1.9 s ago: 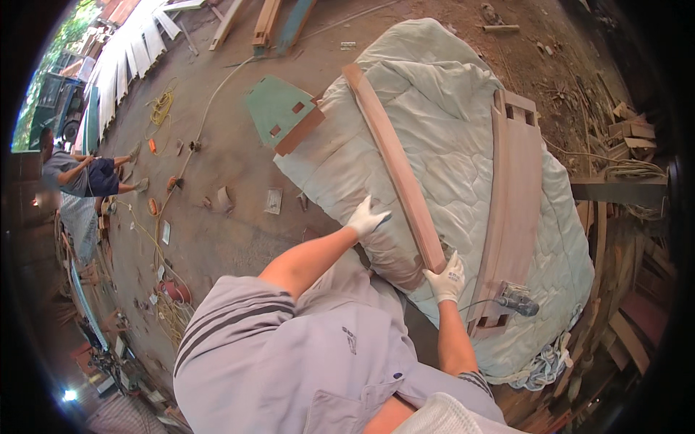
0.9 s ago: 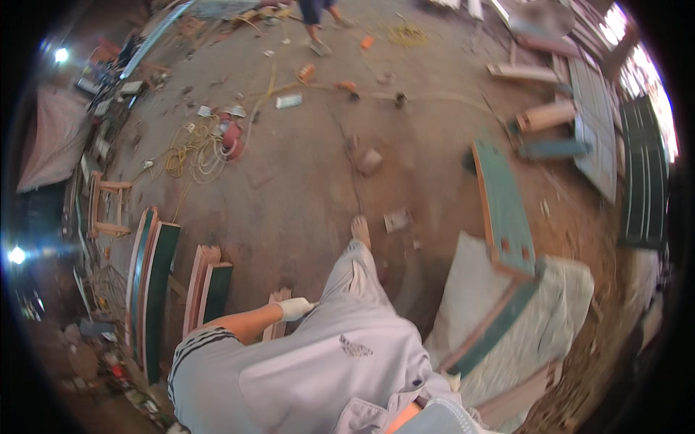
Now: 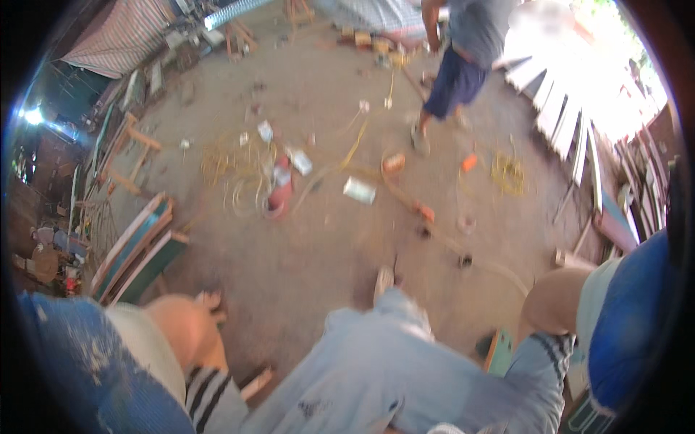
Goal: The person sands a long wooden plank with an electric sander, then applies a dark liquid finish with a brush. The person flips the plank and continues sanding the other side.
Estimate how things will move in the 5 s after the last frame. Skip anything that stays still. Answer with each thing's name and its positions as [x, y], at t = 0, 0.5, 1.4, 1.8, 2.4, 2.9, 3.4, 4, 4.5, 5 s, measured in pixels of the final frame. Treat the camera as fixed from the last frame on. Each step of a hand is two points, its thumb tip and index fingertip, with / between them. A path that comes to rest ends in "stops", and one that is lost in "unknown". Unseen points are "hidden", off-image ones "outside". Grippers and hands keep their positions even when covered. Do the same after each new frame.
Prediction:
round bowl of dark finish: hidden [426, 77] [426, 77] [426, 77] [431, 88] [403, 71] [372, 46] [315, 55] [312, 97] [311, 169]
small metal applicator tool: hidden hidden hidden [424, 80] [424, 80] [398, 66] [370, 58] [315, 46] [300, 81] [306, 137]

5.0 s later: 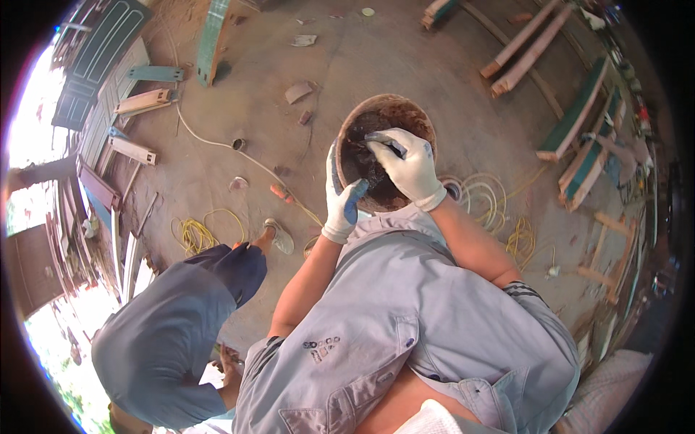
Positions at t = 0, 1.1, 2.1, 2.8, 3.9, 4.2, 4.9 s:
round bowl of dark finish: [386, 150] outside outside outside stops
small metal applicator tool: [380, 143] outside outside outside outside outside outside
left hand: [362, 180]/[340, 141] outside outside outside outside stops
right hand: [373, 147]/[371, 139] outside outside outside outside outside outside

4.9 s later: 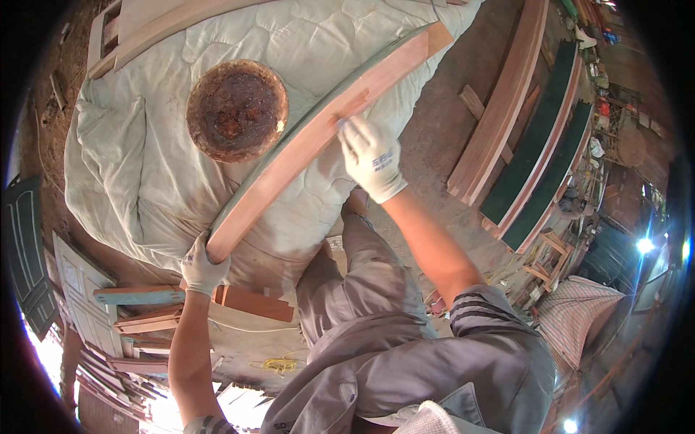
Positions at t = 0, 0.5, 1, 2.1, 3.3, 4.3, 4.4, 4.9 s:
long curved wooden plank with green face: [317, 130] [296, 149] [270, 181] [273, 182] [258, 200] [266, 187] [265, 187] [262, 191]
small metal applicator tool: [343, 123] [318, 159] [280, 181] [281, 180] [317, 133] [255, 222] [267, 203] [244, 239]
left hand: [222, 252]/[206, 232] [222, 253]/[204, 234] [219, 262]/[198, 247] [219, 261]/[199, 248] [241, 248]/[208, 225] [219, 263]/[198, 253] stops
right hand: [347, 130]/[347, 120] [324, 164]/[323, 155] [284, 193]/[277, 182] [279, 194]/[275, 185] [327, 136]/[319, 129] [261, 228]/[259, 224] [265, 218]/[264, 214] [253, 246]/[248, 246]

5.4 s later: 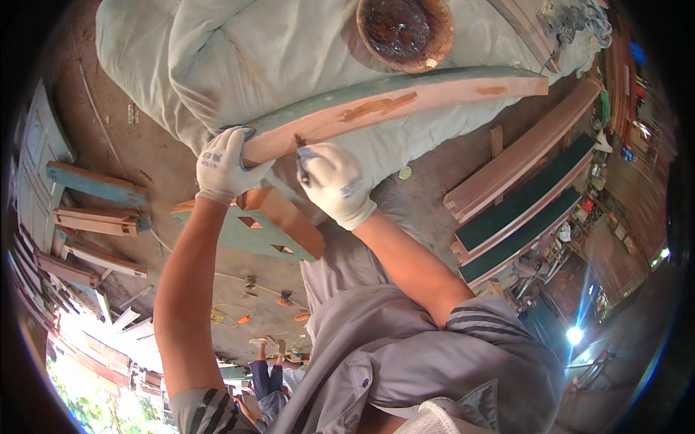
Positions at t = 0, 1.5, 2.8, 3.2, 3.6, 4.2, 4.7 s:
long curved wooden plank with green face: [378, 101] [375, 105] [382, 109] [359, 103] [362, 101] [359, 111] [363, 110]
small metal applicator tool: [301, 150] [357, 124] [387, 60] [333, 122] [351, 108] [358, 108] [329, 110]
right hand: [314, 160]/[317, 156] [348, 128]/[348, 126] [391, 57]/[383, 58] [351, 124]/[337, 120] [378, 103]/[357, 107] [379, 93]/[361, 106] [345, 93]/[327, 108]

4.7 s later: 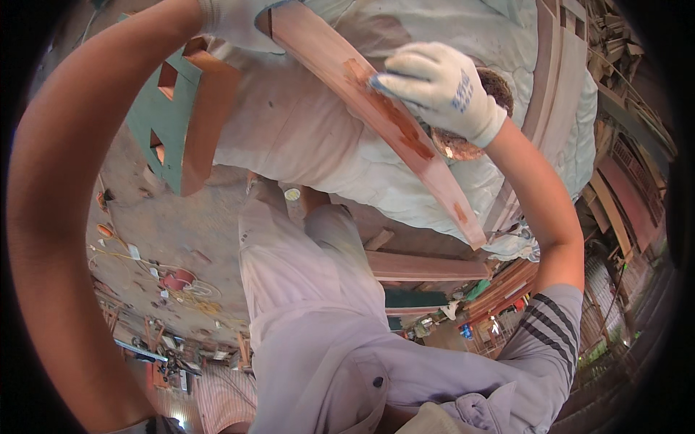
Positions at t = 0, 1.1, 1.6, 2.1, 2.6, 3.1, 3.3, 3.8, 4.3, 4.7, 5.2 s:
long curved wooden plank with green face: [389, 117] [393, 124] [393, 123] [393, 128] [386, 143] [373, 139] [371, 136] [382, 142] [387, 140] [391, 136] [389, 126]
small metal applicator tool: [374, 82] [384, 99] [422, 133] [459, 160] [461, 182] [463, 239] [456, 232] [459, 228] [440, 197] [424, 172] [394, 117]
left hand: [272, 44]/outside [264, 43]/[279, 1] [267, 42]/outside [259, 39]/outside [242, 38]/[270, 1] [230, 27]/outside [229, 24]/outside [236, 28]/outside [241, 29]/outside [254, 34]/outside [264, 40]/[267, 6]
right hand: [400, 91]/[380, 80] [416, 112]/[393, 101] [447, 145]/[431, 136] [465, 171]/[463, 159] [474, 197]/[473, 181] [465, 242]/[473, 234] [461, 232]/[477, 234] [462, 234]/[464, 232] [442, 212]/[448, 209] [425, 190]/[433, 186] [387, 138]/[400, 134]

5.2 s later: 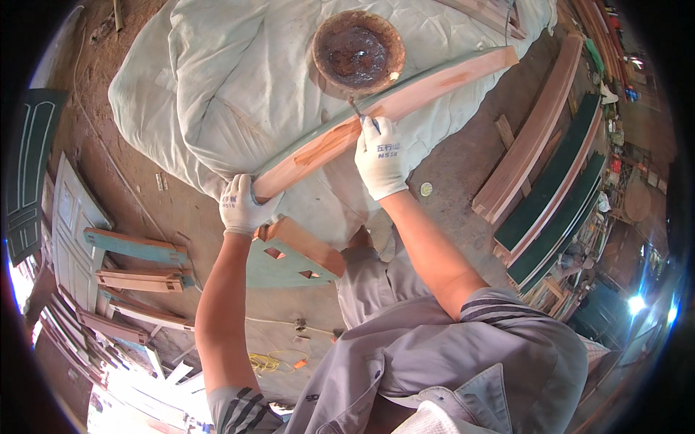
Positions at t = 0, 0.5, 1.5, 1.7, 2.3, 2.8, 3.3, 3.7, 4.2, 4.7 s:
long curved wooden plank with green face: [364, 117] [364, 118] [363, 120] [363, 120] [361, 124] [381, 110] [391, 112] [400, 109] [396, 97] [386, 104]
small metal applicator tool: [357, 112] [348, 142] [385, 103] [353, 116] [360, 89] [361, 59] stops
electric sander: outside outside outside outside outside outside outside outside [554, 44] [515, 48]
left hand: [275, 190]/[252, 185] [279, 190]/[254, 187] [277, 191]/[255, 185] [278, 190]/[255, 185] [281, 189]/[256, 184] [277, 189]/[253, 183] [267, 197]/[237, 175] [380, 136]/[343, 101] [395, 103]/[395, 76] [302, 166]/[278, 146]
right hand: [365, 130]/[364, 119] [343, 148]/[342, 139] [388, 116]/[390, 107] [356, 136]/[357, 125] [362, 106]/[360, 103] [420, 136]/[421, 146] outside outside [558, 62]/[553, 58] [493, 63]/[516, 40]

